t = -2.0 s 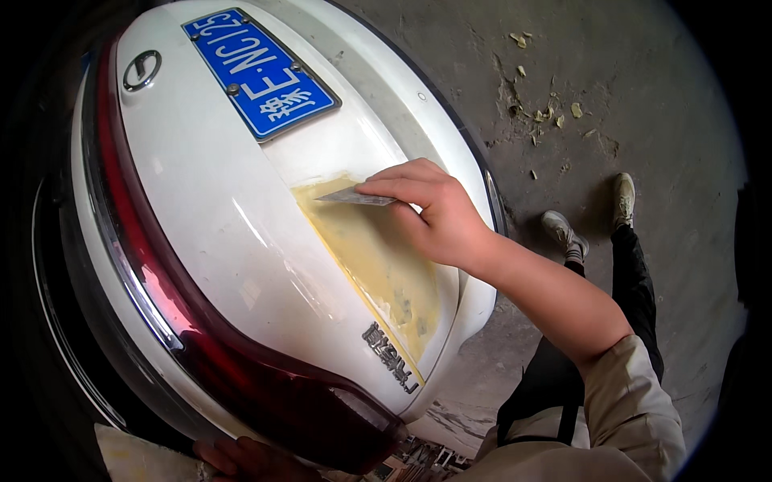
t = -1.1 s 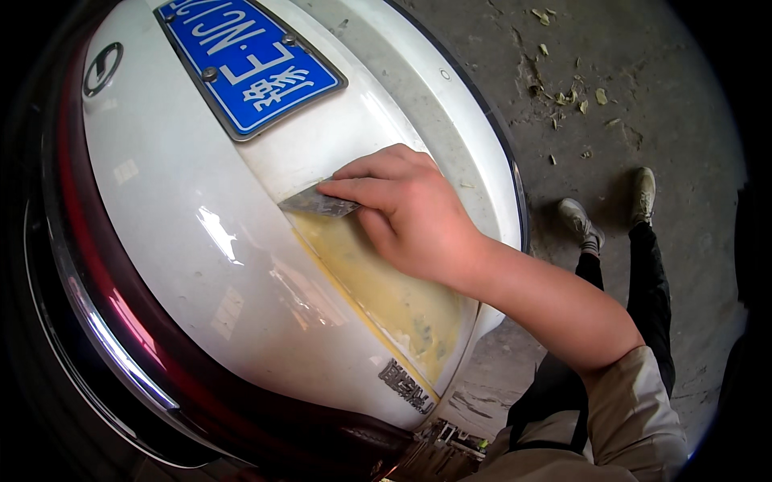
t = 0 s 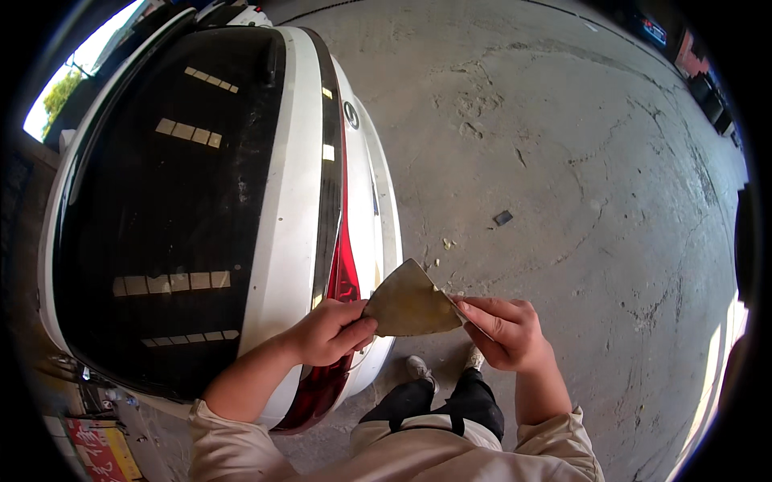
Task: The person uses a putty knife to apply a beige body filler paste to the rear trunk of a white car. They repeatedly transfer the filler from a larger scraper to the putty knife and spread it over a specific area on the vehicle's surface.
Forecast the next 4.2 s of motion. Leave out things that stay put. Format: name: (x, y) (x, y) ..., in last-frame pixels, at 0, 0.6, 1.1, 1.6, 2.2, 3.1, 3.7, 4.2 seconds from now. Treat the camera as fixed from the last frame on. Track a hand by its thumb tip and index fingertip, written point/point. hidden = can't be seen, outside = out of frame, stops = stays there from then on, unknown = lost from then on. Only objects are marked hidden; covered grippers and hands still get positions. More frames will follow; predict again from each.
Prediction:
wide triangular scraper with handle: (404, 306) (409, 316) (416, 322) (417, 308) (286, 213) hidden hidden hidden
flat rectangular metal putty blade: (464, 316) (454, 355) (446, 395) (496, 400) (448, 296) (368, 236) (365, 245) (370, 258)
left hand: (374, 320)/(363, 333) (382, 335)/(392, 312) (385, 336)/(408, 323) (376, 324)/(404, 311) (287, 243)/(300, 259) (256, 238)/(289, 246) (276, 239)/(291, 212) (282, 240)/(305, 226)
right hand: (474, 321)/(460, 298) (473, 351)/(464, 320) (469, 389)/(464, 354) (514, 404)/(520, 356) (450, 300)/(452, 287) (376, 246)/(372, 235) (372, 256)/(367, 241) (375, 272)/(371, 256)

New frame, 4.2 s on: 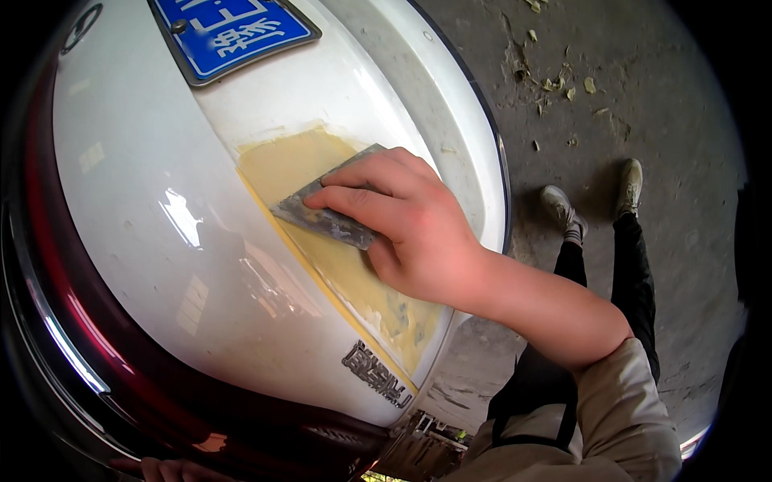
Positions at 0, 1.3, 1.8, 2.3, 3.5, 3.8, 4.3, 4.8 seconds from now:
wide triangular scraper with handle: hidden hidden hidden hidden outside (119, 455) hidden hidden
flat rectangular metal putty blade: (334, 202) (414, 283) (429, 299) (434, 311) outside (424, 418) (287, 124) (288, 152)
left hand: outside/(123, 475) outside outside outside outside (144, 466)/(164, 476) (124, 472)/(122, 468) (125, 473)/(122, 471)
right hand: (376, 221)/(326, 204) (441, 316)/(402, 299) (443, 334)/(413, 320) (443, 340)/(421, 333) unknown

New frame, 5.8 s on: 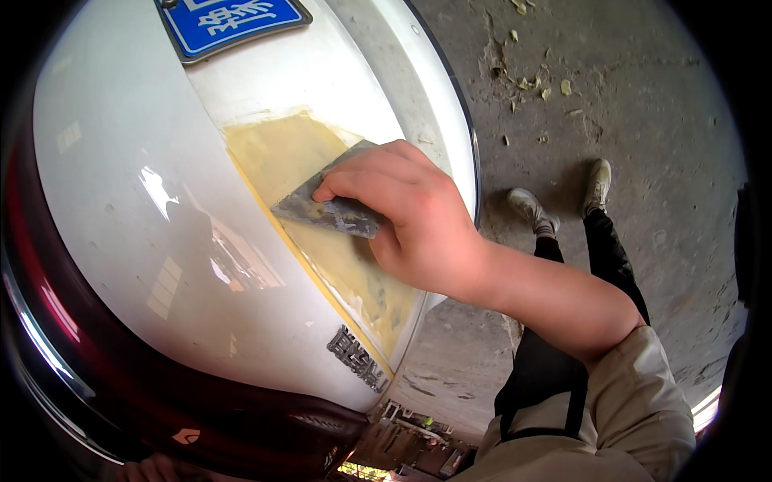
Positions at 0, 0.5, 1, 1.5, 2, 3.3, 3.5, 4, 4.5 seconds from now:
flat rectangular metal putty blade: (332, 199) (357, 233) (381, 262) (398, 285) (407, 308) outside outside outside outside
right hand: (382, 216)/(336, 195) (400, 256)/(356, 234) (413, 290)/(378, 266) (410, 308)/(391, 294) (416, 334)/(399, 322) outside outside outside outside

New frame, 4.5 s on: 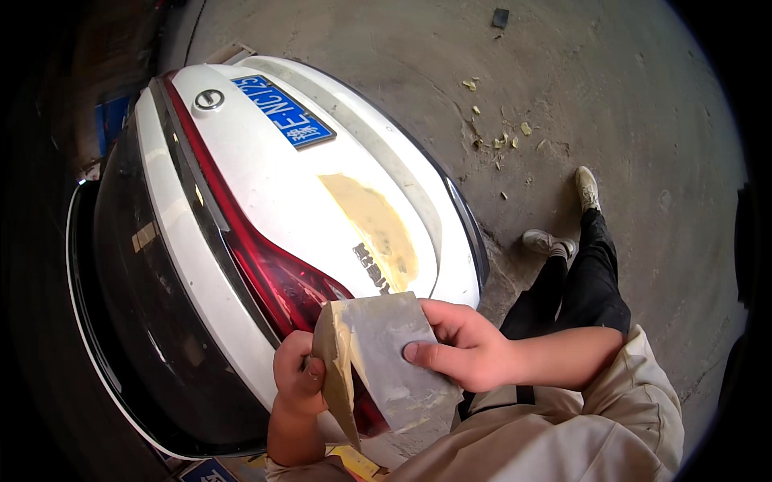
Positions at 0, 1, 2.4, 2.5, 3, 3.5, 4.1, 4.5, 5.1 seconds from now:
wide triangular scraper with handle: (334, 368) (325, 327) (393, 328) (394, 328) (367, 343) (166, 324) (157, 313) (159, 313) (274, 323)
flat rectangular metal putty blade: (396, 359) (483, 188) (423, 244) (424, 246) (472, 156) (365, 155) (337, 173) (340, 177) (387, 118)
left hand: (336, 356)/(328, 340) (329, 336)/(324, 306) (353, 344)/(373, 320) (356, 345)/(377, 321) (337, 353)/(347, 338) (205, 348)/(223, 356) (192, 341)/(215, 356) (194, 342)/(218, 357) (259, 335)/(288, 336)
right hand: (409, 347)/(383, 323) (506, 210)/(469, 163) (440, 231)/(410, 204) (443, 234)/(411, 207) (483, 129)/(449, 113) (386, 161)/(377, 156) (363, 172)/(348, 168) (364, 174)/(350, 170) (386, 157)/(378, 137)

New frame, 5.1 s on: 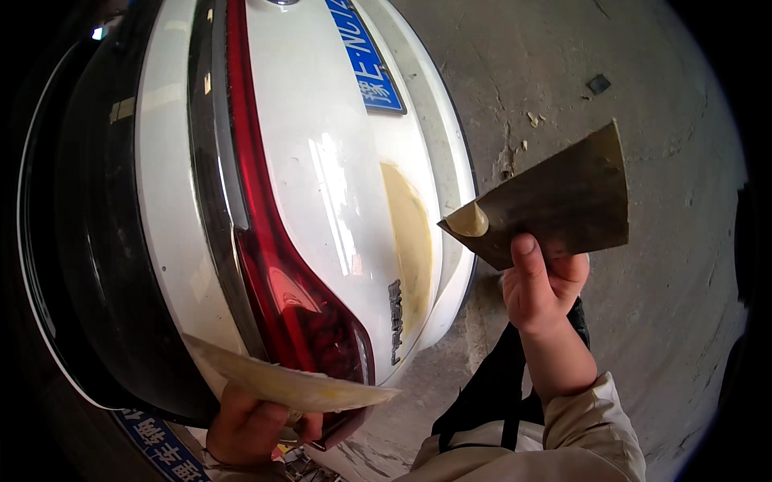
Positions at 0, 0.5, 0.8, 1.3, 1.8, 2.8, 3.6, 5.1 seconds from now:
wide triangular scraper with handle: (287, 386) (381, 363) (380, 371) (374, 365) (296, 339) (130, 378) (112, 382) (121, 380)
flat rectangular metal putty blade: (549, 202) (640, 425) (539, 449) (475, 414) (489, 305) (552, 213) (404, 168) (431, 237)
left hand: (271, 408)/(301, 400) (339, 402)/(336, 423) (342, 408)/(341, 428) (338, 403)/(348, 412) (302, 403)/(330, 400) (217, 398)/(204, 378) (169, 407)/(192, 401) (178, 423)/(200, 411)
right hand: (517, 243)/(524, 214) (564, 421)/(602, 389) (496, 426)/(512, 440) (497, 398)/(453, 414) (492, 349)/(483, 325) (555, 229)/(563, 194) (433, 181)/(414, 168) (447, 249)/(430, 229)

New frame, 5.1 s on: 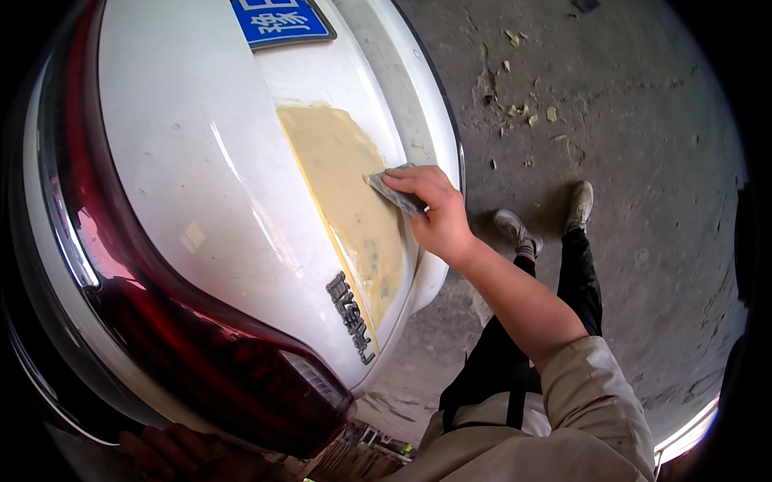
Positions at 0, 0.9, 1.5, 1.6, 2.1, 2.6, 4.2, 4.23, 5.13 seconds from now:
wide triangular scraper with handle: (87, 460) (115, 449) (140, 438) (238, 444) outside outside outside outside (73, 443)
flat rectangular metal putty blade: (396, 190) (409, 249) (482, 288) (496, 349) outside outside hidden outside hidden
left hand: outside/(157, 468) outside/(163, 474) (169, 480)/(215, 461) outside/(271, 467) outside outside outside outside (144, 473)/(124, 470)
right hand: (420, 202)/(392, 181) (419, 261)/(405, 241) (493, 303)/(497, 269) (517, 365)/(529, 331) outside outside unknown

